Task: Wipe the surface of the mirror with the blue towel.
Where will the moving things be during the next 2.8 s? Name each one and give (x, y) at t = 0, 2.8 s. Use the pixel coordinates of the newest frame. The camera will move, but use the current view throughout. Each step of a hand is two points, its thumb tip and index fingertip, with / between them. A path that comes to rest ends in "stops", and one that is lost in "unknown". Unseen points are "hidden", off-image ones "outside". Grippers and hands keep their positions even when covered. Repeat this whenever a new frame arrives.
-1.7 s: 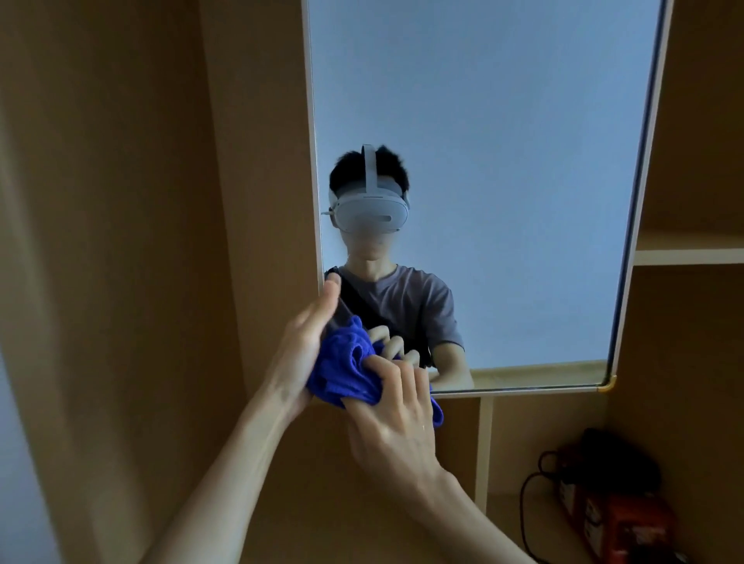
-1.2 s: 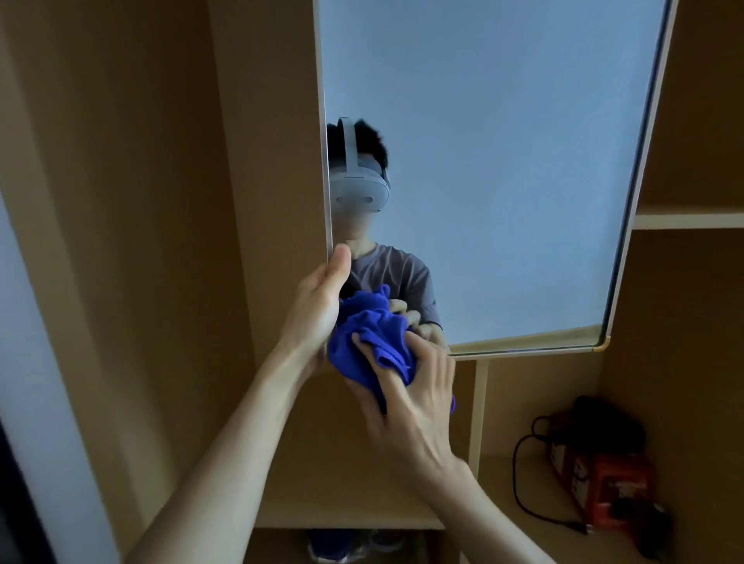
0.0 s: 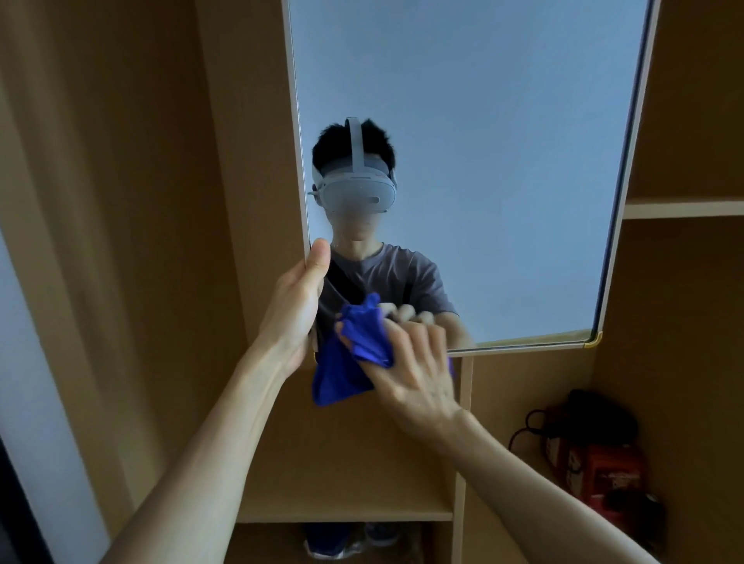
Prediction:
blue towel: (358, 352) (613, 331)
left hand: (318, 231)/(317, 249) (312, 243)/(331, 289)
right hand: (376, 339)/(364, 327) (699, 265)/(641, 288)

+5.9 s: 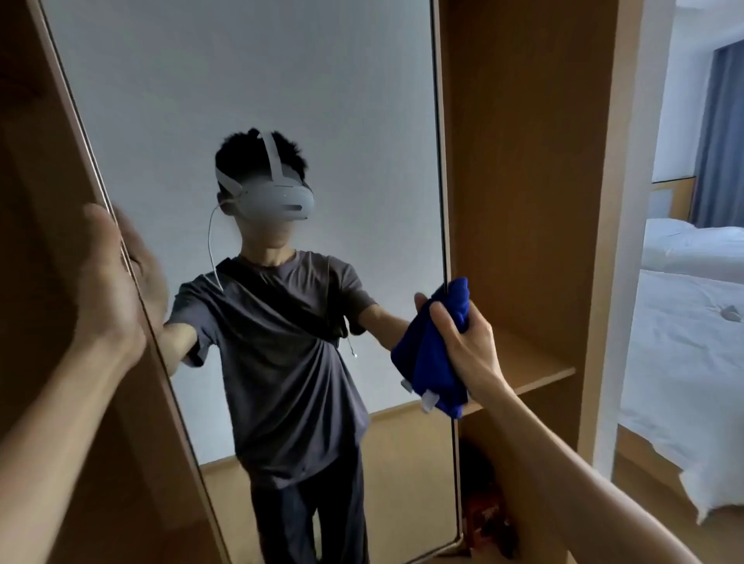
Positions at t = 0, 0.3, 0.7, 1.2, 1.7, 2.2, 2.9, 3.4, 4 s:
blue towel: (434, 347) (426, 246) (431, 314) (424, 201) (422, 205) (421, 196) (415, 118) outside outside
left hand: (98, 207)/(152, 213) outside/(106, 76) (40, 3)/(78, 43) (37, 9)/(79, 47) (50, 15)/(85, 50) outside outside outside outside
right hand: (428, 303)/(438, 318) (421, 197)/(433, 215) (431, 279)/(436, 282) (432, 138)/(434, 171) (432, 135)/(432, 175) (431, 128)/(433, 165) (429, 25)/(430, 83) outside outside

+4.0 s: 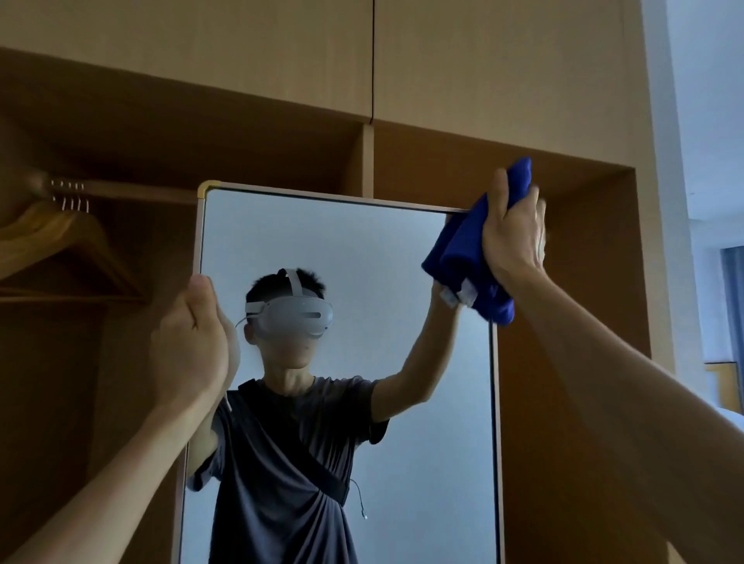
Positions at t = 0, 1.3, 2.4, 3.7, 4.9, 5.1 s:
blue towel: (477, 247) (396, 237) (278, 230) (119, 219) (210, 286) (211, 252)
left hand: (191, 275)/(218, 291) (191, 279)/(219, 294) (191, 277)/(227, 296) (98, 165)/(108, 174) (230, 215)/(216, 227) (235, 182)/(220, 195)
right hand: (499, 171)/(507, 190) (341, 188)/(372, 190) (196, 165)/(251, 183) (306, 176)/(323, 211) (316, 181)/(318, 203) (314, 182)/(317, 204)

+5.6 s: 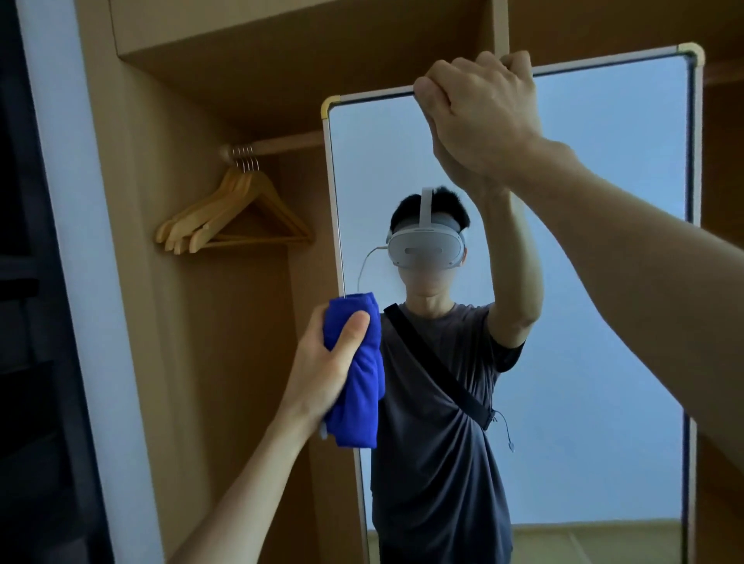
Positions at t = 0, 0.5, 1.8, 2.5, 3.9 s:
blue towel: (355, 370) (355, 318) (366, 492) outside outside
left hand: (363, 311)/(361, 318) (362, 264)/(355, 263) (381, 440)/(374, 430) (393, 544)/(384, 535) outside
right hand: (430, 69)/(442, 102) (494, 198)/(493, 175) (485, 425)/(484, 383) (486, 427)/(485, 385) outside

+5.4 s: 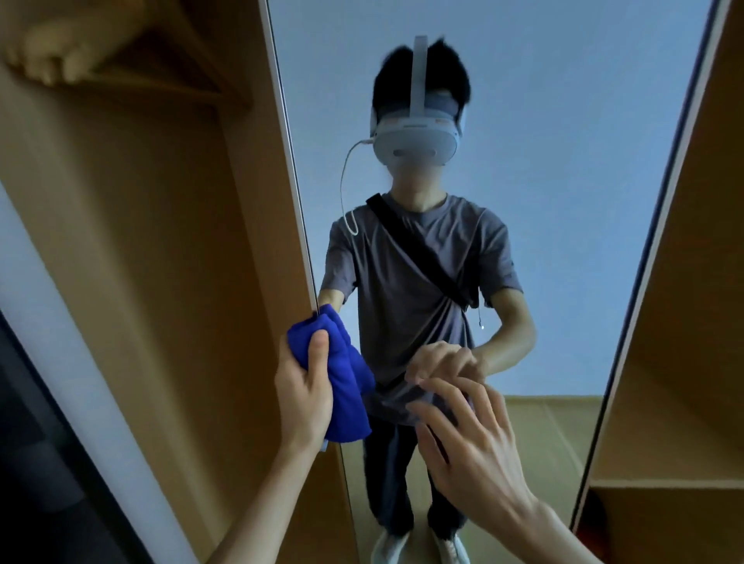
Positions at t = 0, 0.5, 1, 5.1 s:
blue towel: (335, 374) (295, 245) (376, 194) (472, 179)
left hand: (317, 331)/(318, 329) (270, 179)/(260, 169) (398, 72)/(388, 68) (298, 244)/(331, 271)
right hand: (423, 421)/(417, 406) (343, 251)/(335, 229) (369, 167)/(391, 92) (473, 194)/(480, 140)

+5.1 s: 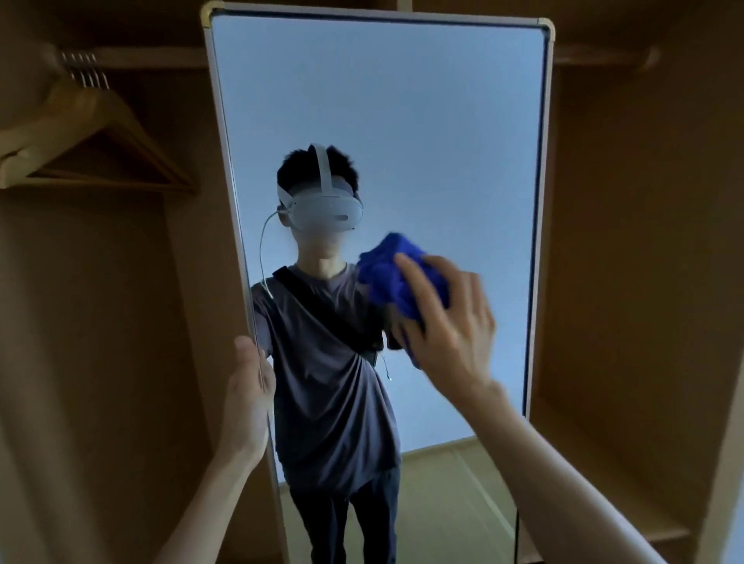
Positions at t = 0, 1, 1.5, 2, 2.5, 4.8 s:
blue towel: (403, 281) (327, 365) (467, 354) (308, 449) (503, 411) (488, 533)
left hand: (241, 342)/(275, 362) (265, 390)/(285, 403) (253, 398)/(281, 422) (269, 431)/(306, 424) (258, 426)/(283, 452) outside/(327, 556)
right hand: (405, 292)/(407, 253) (353, 368)/(327, 341) (461, 352)/(491, 329) (325, 453)/(303, 429) (507, 421)/(527, 396) (486, 523)/(503, 503)

